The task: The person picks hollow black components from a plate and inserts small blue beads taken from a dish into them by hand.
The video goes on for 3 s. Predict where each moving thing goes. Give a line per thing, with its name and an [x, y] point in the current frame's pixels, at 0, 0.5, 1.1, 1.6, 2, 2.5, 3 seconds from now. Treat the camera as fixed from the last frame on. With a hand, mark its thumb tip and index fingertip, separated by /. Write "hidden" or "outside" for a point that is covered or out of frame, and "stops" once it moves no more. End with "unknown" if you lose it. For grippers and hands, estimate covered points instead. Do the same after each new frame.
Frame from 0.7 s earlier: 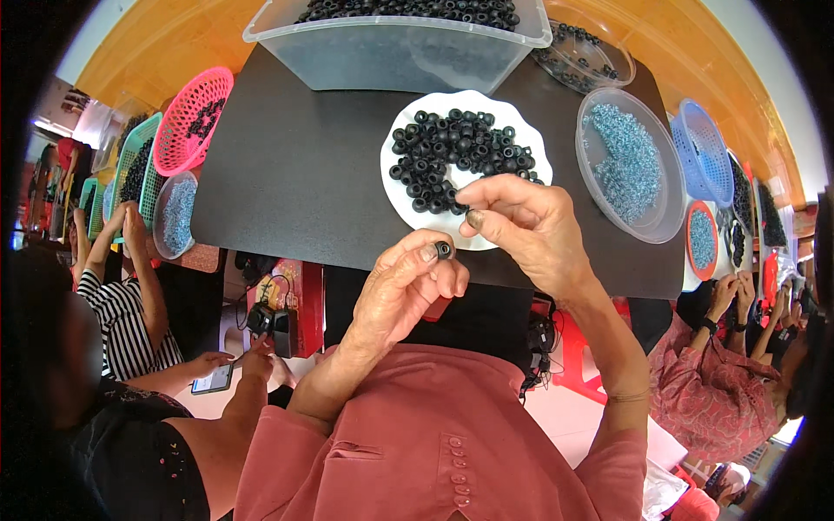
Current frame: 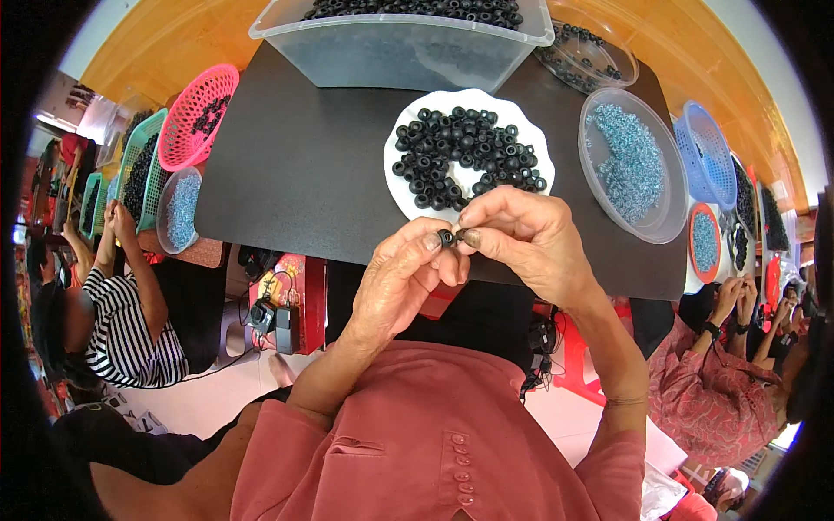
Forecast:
hollow black component: [446, 238] [453, 238] [458, 244] [458, 246] [464, 258] [470, 261] [466, 250]
left hand: [427, 233]/[458, 232] [438, 236]/[464, 238] [446, 242]/[466, 247] [445, 242]/[467, 246] [450, 249]/[472, 259] [458, 253]/[478, 266] [454, 246]/[475, 263]
right hand: [476, 235]/[463, 225] [478, 237]/[464, 229] [478, 243]/[472, 239] [476, 249]/[470, 243] [479, 274]/[451, 243] [478, 268]/[471, 259] [468, 257]/[462, 251]

